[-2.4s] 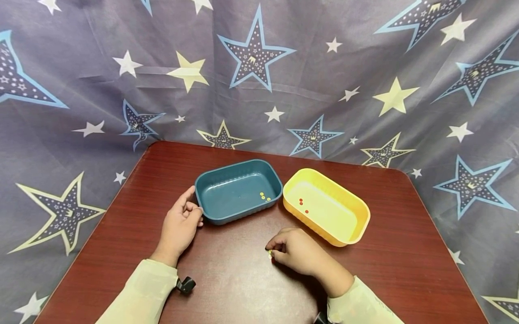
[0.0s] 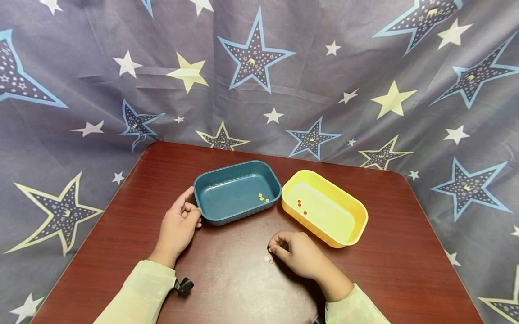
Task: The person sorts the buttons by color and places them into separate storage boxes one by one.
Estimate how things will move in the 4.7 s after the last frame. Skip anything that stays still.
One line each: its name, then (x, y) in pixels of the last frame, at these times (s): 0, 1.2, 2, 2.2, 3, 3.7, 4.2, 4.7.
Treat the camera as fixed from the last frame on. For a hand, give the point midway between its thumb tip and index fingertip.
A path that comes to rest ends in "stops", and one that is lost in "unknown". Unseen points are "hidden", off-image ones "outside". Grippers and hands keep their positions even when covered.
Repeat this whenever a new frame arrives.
small yellow button: (268, 249) (271, 247) (273, 239) (273, 235) (275, 210) (272, 190) (270, 182) (261, 195)
right hand: (266, 248) (267, 245) (269, 235) (269, 232) (270, 208) (269, 188) (265, 180) (264, 179)

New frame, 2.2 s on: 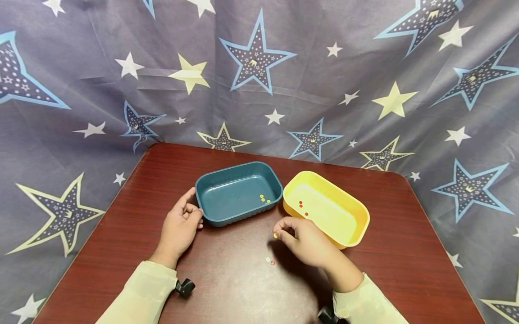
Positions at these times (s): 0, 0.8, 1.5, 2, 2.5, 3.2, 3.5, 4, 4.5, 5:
small yellow button: (275, 236) (276, 211) (274, 191) (271, 183) (263, 196) stops
right hand: (271, 233) (271, 209) (270, 189) (267, 181) (265, 180) (272, 187) (274, 192) (272, 216) (273, 242) (271, 256)

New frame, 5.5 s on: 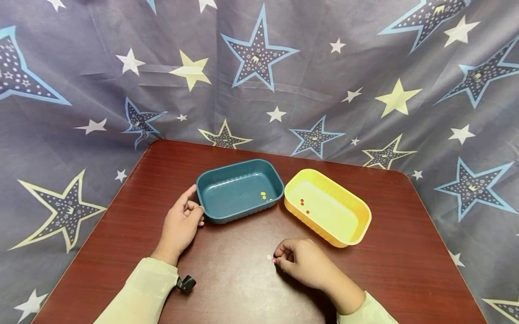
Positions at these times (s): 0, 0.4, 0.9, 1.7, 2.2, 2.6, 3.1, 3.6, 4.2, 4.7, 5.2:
small red button: (274, 261) (273, 261) hidden hidden hidden hidden (274, 259) (276, 258) (278, 255) (282, 249) (286, 241)
right hand: (271, 259) (269, 261) (269, 260) (269, 260) (271, 263) (271, 261) (272, 258) (273, 257) (275, 254) (279, 249) (283, 240)

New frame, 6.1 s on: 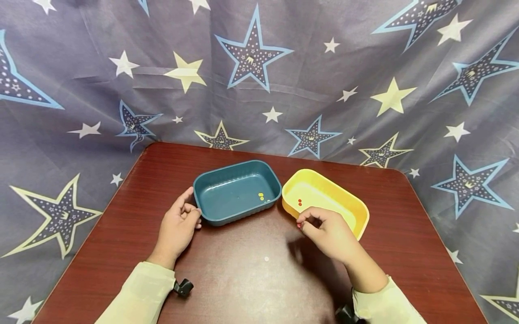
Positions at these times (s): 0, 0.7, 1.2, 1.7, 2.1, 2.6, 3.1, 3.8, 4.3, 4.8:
small red button: (299, 225) (312, 209) (319, 200) (322, 197) (315, 211) stops
right hand: (295, 224) (308, 208) (315, 199) (316, 195) (316, 196) (317, 197) (315, 199) (310, 202) (303, 209) (293, 218)

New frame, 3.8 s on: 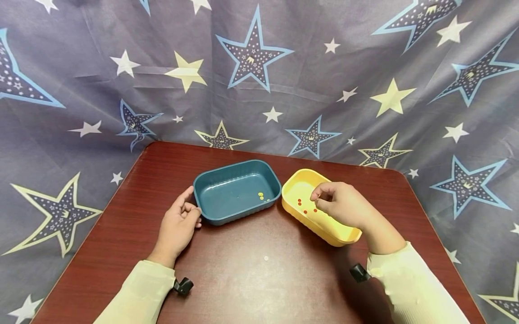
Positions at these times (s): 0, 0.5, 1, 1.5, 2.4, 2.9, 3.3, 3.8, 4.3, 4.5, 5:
right hand: (310, 202) (303, 208) (293, 218) (283, 228) (263, 249) (262, 249) (262, 250) (262, 250) (261, 255) stops

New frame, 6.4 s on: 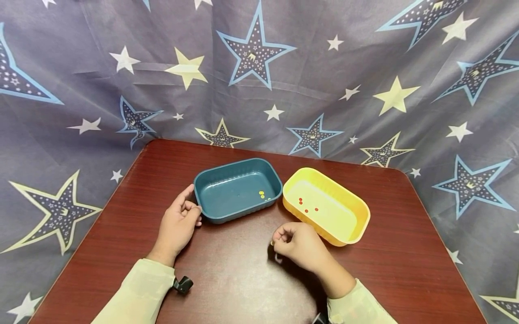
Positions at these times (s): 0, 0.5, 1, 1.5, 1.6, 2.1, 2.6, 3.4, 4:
small yellow button: (272, 243) (278, 233) (283, 214) (281, 201) (281, 199) (278, 188) (274, 183) (269, 180) (269, 186)
right hand: (272, 243) (276, 233) (279, 213) (278, 200) (278, 197) (276, 187) (270, 181) (265, 177) (263, 181)

